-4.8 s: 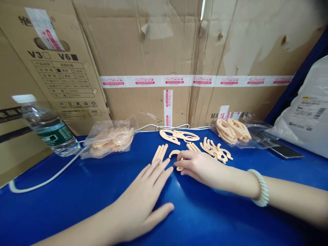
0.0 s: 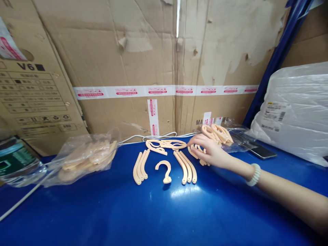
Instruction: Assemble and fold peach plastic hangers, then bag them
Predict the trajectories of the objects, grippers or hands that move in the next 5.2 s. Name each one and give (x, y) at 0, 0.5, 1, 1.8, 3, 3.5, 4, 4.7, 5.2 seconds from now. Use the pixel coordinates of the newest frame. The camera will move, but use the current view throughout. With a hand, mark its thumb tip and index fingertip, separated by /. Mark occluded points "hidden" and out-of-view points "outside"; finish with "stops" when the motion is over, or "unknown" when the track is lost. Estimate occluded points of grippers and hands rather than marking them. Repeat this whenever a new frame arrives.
peach folding plastic hanger: (174, 144) (171, 144) (172, 138) (173, 204) (157, 222) (150, 241) outside (147, 228) (147, 229)
small peach hanger end piece: hidden hidden hidden hidden hidden hidden (207, 208) (198, 139) (208, 154)
right hand: (191, 149)/(187, 148) (174, 149)/(170, 140) (172, 136)/(172, 134) (176, 188)/(174, 197) (179, 187)/(183, 186) (181, 200)/(176, 201) (185, 212)/(175, 220) (199, 156)/(205, 162) (205, 153)/(216, 161)

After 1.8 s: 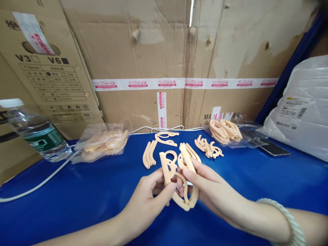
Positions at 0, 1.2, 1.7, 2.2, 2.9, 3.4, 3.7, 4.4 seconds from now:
peach folding plastic hanger: (179, 181) (165, 193) (159, 207) (155, 228) (156, 198) (156, 199) (164, 190) (166, 183)
small peach hanger end piece: hidden hidden hidden (209, 189) (206, 130) (214, 147) (213, 148) hidden
left hand: (179, 181)/(179, 187) (175, 179)/(174, 193) (176, 195)/(178, 189) (178, 190)/(169, 209) (175, 175)/(178, 177) (169, 185)/(176, 165) (170, 173)/(173, 155) (174, 182)/(174, 170)
right hand: (183, 168)/(180, 177) (184, 170)/(188, 170) (186, 181)/(182, 181) (189, 190)/(180, 195) (205, 146)/(210, 152) (211, 146)/(222, 154) (209, 142)/(214, 149) (185, 195)/(181, 198)

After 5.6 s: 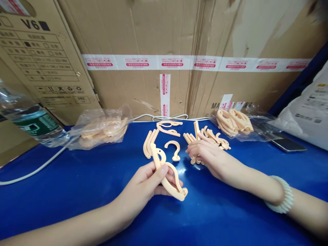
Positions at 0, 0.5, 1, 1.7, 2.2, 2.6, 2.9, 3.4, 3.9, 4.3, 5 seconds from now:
peach folding plastic hanger: (167, 174) (167, 174) (165, 170) (164, 165) (167, 162) (178, 176) (178, 180) (157, 199) (157, 188) (157, 184) (170, 177)
curved peach hanger arm: (197, 137) (195, 139) (196, 138) (203, 147) stops
small peach hanger end piece: hidden hidden hidden hidden hidden (204, 196) (203, 194) (199, 169) (220, 131) hidden hidden
left hand: (175, 162)/(176, 178) (175, 161)/(176, 178) (174, 168)/(174, 162) (167, 167)/(173, 155) (164, 165)/(174, 159) (168, 178)/(176, 169) (174, 179)/(169, 180) (169, 169)/(168, 181) (161, 153)/(160, 157) (155, 154)/(155, 155) (170, 178)/(174, 155)
right hand: (201, 155)/(191, 160) (193, 161)/(186, 162) (194, 163)/(185, 154) (191, 194)/(174, 189) (199, 160)/(191, 154) (184, 175)/(184, 183) (182, 180)/(185, 198) (199, 174)/(194, 183) (219, 134)/(211, 138) (207, 160)/(193, 152) (192, 197)/(186, 189)

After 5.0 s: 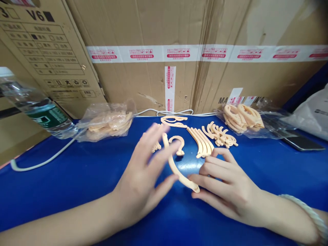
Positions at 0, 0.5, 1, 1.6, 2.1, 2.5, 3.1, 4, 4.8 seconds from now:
peach folding plastic hanger: (175, 169) (155, 167) (148, 136) (147, 140) (150, 132) stops
peach plastic hanger hook: hidden (201, 173) (198, 169) (196, 170) (175, 144) (175, 138) (178, 135) stops
left hand: (174, 171)/(179, 149) (187, 196)/(179, 201) (157, 155)/(159, 159) (152, 155)/(158, 141) (157, 158)/(164, 151) (157, 157)/(163, 150) (156, 153)/(161, 147) stops
right hand: (196, 191)/(190, 183) (190, 206)/(188, 197) (194, 181)/(189, 175) (193, 182)/(188, 175) (179, 155)/(175, 155) (177, 148)/(170, 149) (203, 152)/(194, 137) (217, 137)/(206, 128) (222, 143)/(214, 140)

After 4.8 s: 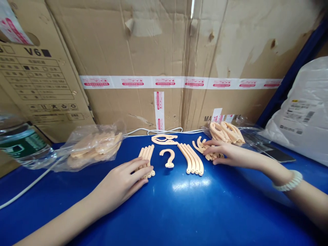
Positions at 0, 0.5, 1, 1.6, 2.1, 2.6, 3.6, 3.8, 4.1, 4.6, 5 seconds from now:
peach folding plastic hanger: (164, 139) (164, 139) (164, 139) (164, 139) (164, 139) (164, 139) (164, 139) (164, 139) (161, 138) (166, 132) (190, 164)
left hand: (145, 177)/(153, 170) (145, 176)/(154, 168) (144, 174)/(154, 169) (144, 176)/(152, 167) (143, 175)/(151, 165) (142, 175)/(151, 165) (146, 185)/(154, 183) (147, 188)/(155, 186) (147, 187)/(154, 186) (146, 186)/(154, 186) (159, 185)/(161, 164)
right hand: (211, 162)/(204, 158) (208, 158)/(199, 154) (205, 161)/(199, 162) (204, 162)/(199, 162) (205, 159)/(201, 160) (206, 160)/(202, 163) (192, 136)/(186, 133) (175, 143)/(169, 133) (164, 140)/(163, 136) (170, 132)/(167, 129) (201, 158)/(194, 145)

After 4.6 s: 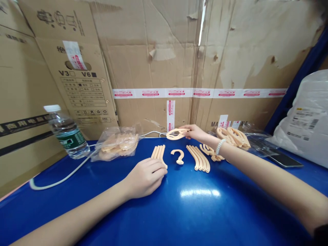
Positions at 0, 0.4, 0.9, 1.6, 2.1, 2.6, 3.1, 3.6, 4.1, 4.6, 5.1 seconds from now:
peach folding plastic hanger: (177, 134) (198, 157) (189, 173) (186, 178) (176, 214) (177, 208) (170, 195) (179, 181) stops
small peach hanger end piece: hidden hidden hidden hidden hidden (224, 204) (240, 162) (221, 150) hidden hidden hidden
left hand: (162, 174)/(168, 176) (174, 172)/(174, 158) (183, 176)/(178, 184) (181, 183)/(182, 183) (196, 197)/(193, 199) (187, 190)/(186, 204) (182, 174)/(184, 187) (176, 164)/(177, 162) (171, 162)/(178, 165) (183, 178)/(184, 176) (179, 172)/(181, 181)
right hand: (180, 134)/(177, 132) (206, 152)/(201, 143) (203, 173)/(198, 172) (203, 169)/(202, 164) (196, 192)/(194, 192) (206, 195)/(193, 193) (220, 162)/(211, 167) (220, 150)/(214, 148) (195, 204)/(185, 204) (195, 196)/(191, 199) (199, 187)/(201, 198)

